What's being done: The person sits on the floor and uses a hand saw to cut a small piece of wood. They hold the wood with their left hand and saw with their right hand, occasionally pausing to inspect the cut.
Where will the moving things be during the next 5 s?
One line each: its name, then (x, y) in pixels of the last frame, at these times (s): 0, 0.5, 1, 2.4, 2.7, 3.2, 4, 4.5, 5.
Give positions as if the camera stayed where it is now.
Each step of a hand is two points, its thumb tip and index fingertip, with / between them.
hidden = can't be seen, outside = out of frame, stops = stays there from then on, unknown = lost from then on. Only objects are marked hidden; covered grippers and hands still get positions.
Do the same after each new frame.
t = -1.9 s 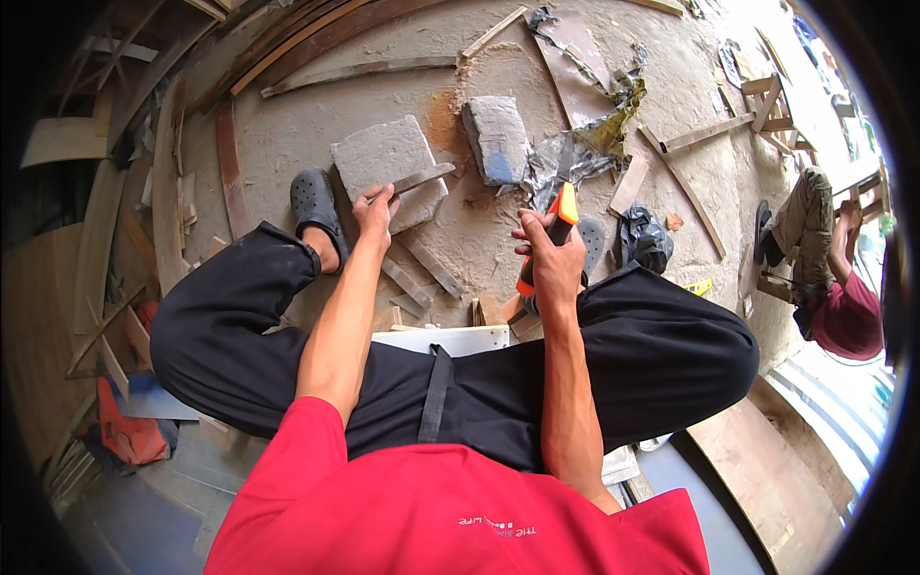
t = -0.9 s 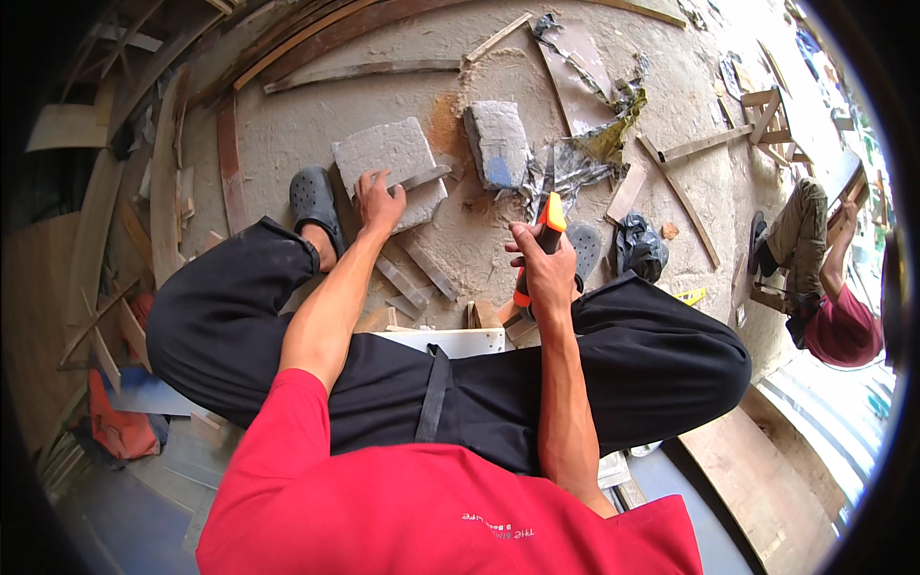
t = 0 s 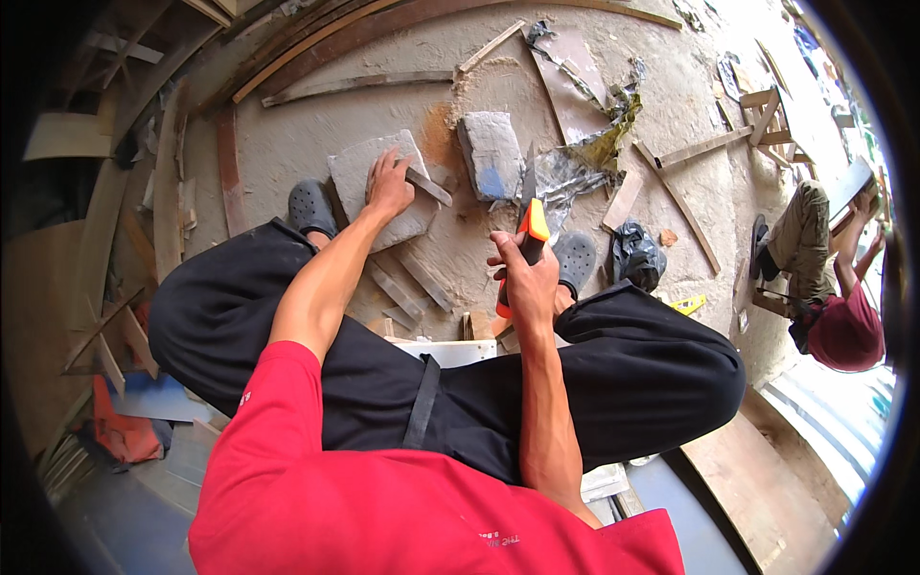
hand saw with orange-yellow handle: (530, 213) (519, 204) (515, 210) (470, 229) (464, 230) (469, 238) (484, 247) (481, 246) (479, 238)
left hand: (405, 182)/(409, 158) (408, 173)/(404, 160) (418, 176)/(415, 179) (424, 182)/(420, 182) (429, 192)/(424, 191) (423, 185)/(421, 188) (434, 184)/(424, 184) stops
right hand: (502, 235)/(503, 239) (506, 228)/(511, 248) (506, 251)/(513, 271) (469, 268)/(482, 261) (472, 285)/(484, 270) (475, 288)/(487, 286) (486, 283)/(497, 287) stops

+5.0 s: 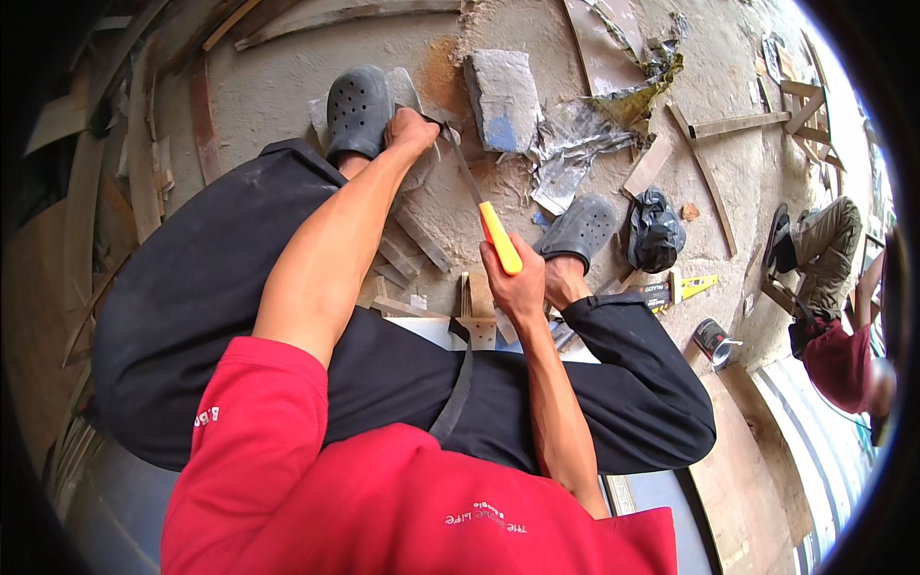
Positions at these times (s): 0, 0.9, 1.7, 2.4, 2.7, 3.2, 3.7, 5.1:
hand saw with orange-yellow handle: (483, 204) (484, 203) (485, 201) (486, 197) (488, 199) (493, 229) (482, 207) (495, 233)
right hand: (486, 250)/(500, 258) (489, 253)/(501, 257) (489, 242)/(505, 247) (491, 247)/(506, 251) (492, 250)/(506, 255) (496, 269)/(515, 278) (487, 256)/(499, 260) (495, 274)/(512, 286)

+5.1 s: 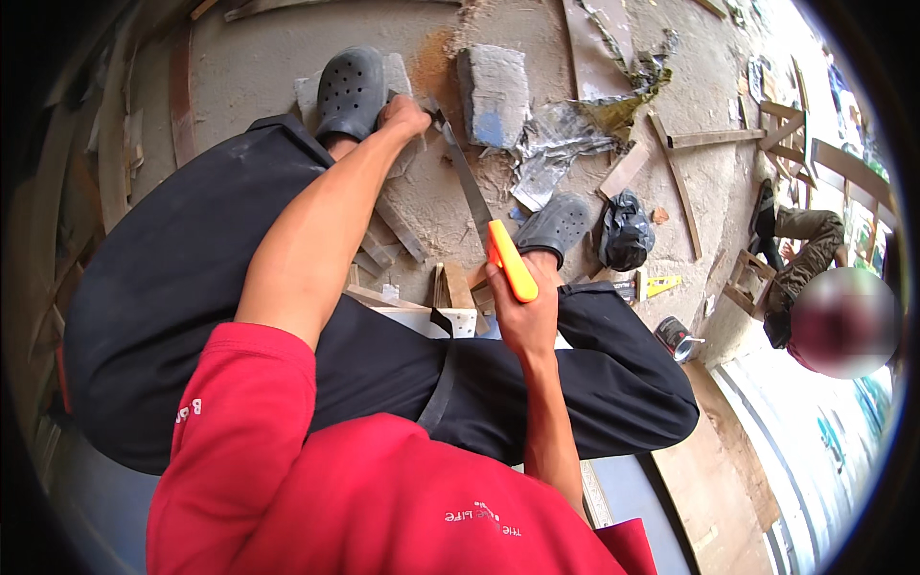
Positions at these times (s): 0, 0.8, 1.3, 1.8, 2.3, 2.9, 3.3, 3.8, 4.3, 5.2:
hand saw with orange-yellow handle: (489, 226) (484, 215) (476, 197) (485, 222) (468, 157) (468, 220) (489, 221) (501, 220) (486, 215) (472, 179)
left hand: (418, 119)/(414, 118) (401, 108)/(399, 108) (403, 110)/(401, 110) (404, 108)/(402, 106) (411, 106)/(409, 105) stops
right hand: (487, 267)/(501, 279) (485, 258)/(500, 273) (486, 248)/(491, 251) (490, 259)/(494, 257) (475, 226)/(482, 229) (470, 269)/(475, 270) (496, 267)/(503, 273) (507, 269)/(512, 274) (493, 264)/(499, 269) (480, 228)/(487, 233)

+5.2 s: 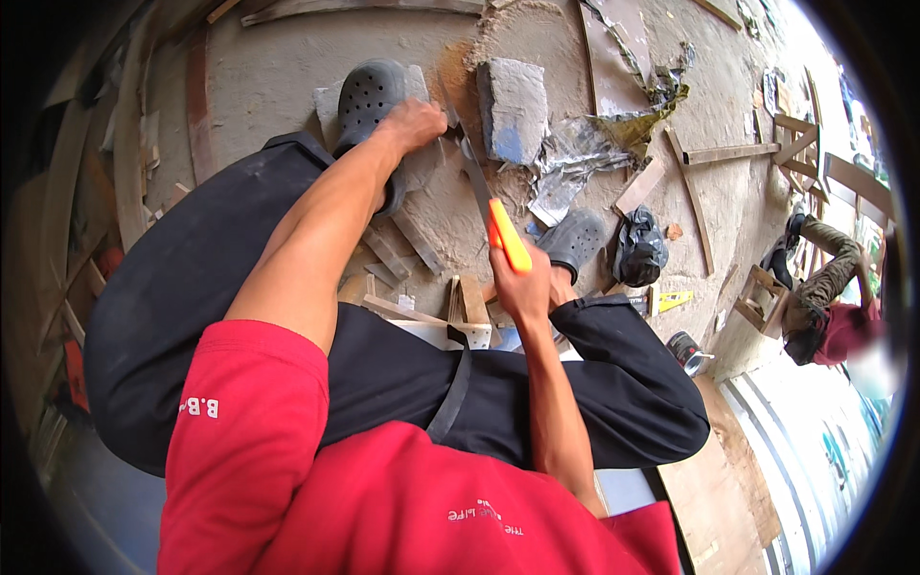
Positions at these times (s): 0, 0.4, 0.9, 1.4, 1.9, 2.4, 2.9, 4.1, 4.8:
hand saw with orange-yellow handle: (487, 198) (500, 229) (500, 240) (479, 222) (486, 224) (483, 217) (482, 217) (478, 208) (480, 191)
right hand: (495, 247)/(502, 252) (506, 275)/(510, 277) (506, 289)/(512, 291) (483, 272)/(490, 279) (493, 271)/(498, 276) (487, 270)/(493, 275) (485, 268)/(492, 274) (481, 257)/(487, 263) (483, 236)/(490, 244)

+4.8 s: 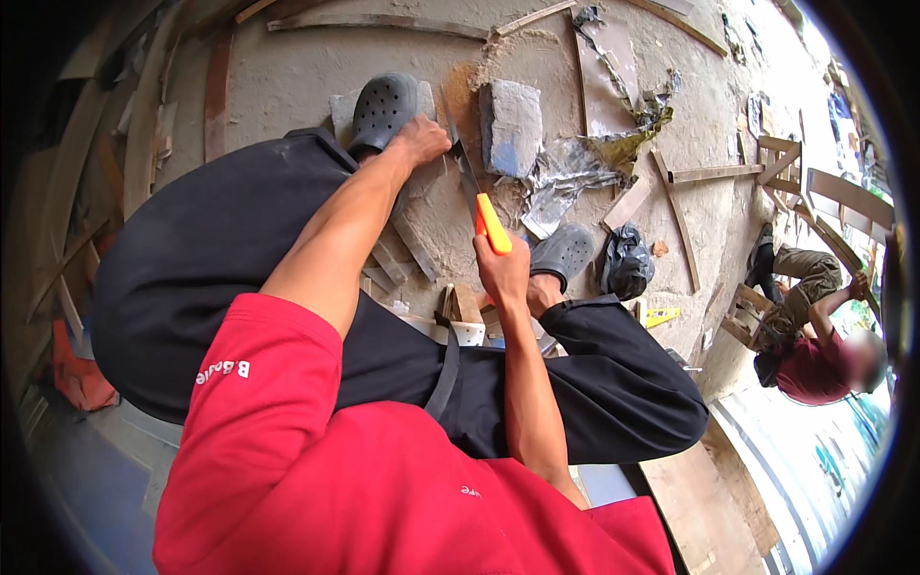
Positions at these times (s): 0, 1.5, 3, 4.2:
hand saw with orange-yellow handle: (477, 196) (483, 241) (470, 204) (474, 194)
right hand: (479, 237)/(485, 246) (484, 288)/(491, 297) (462, 247)/(470, 256) (471, 239)/(474, 248)

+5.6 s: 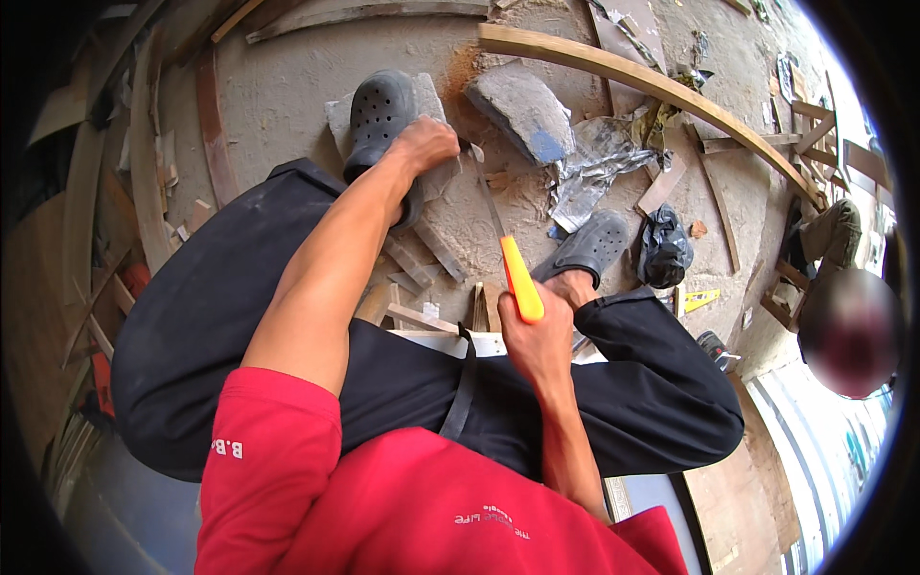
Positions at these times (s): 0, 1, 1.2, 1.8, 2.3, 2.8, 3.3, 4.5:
hand saw with orange-yellow handle: (505, 237) (501, 238) (502, 234) (501, 233) (504, 232) (506, 231) (522, 256) (515, 225)
short dark wood strip: (448, 144) (442, 141) (446, 139) (431, 132) (438, 134) (441, 138) (445, 134) (446, 130)
right hand: (508, 291)/(515, 297) (505, 291)/(514, 298) (506, 286)/(514, 295) (503, 283)/(510, 288) (506, 282)/(511, 286) (508, 282)/(516, 289) (531, 308)/(536, 318) (524, 275)/(529, 285)

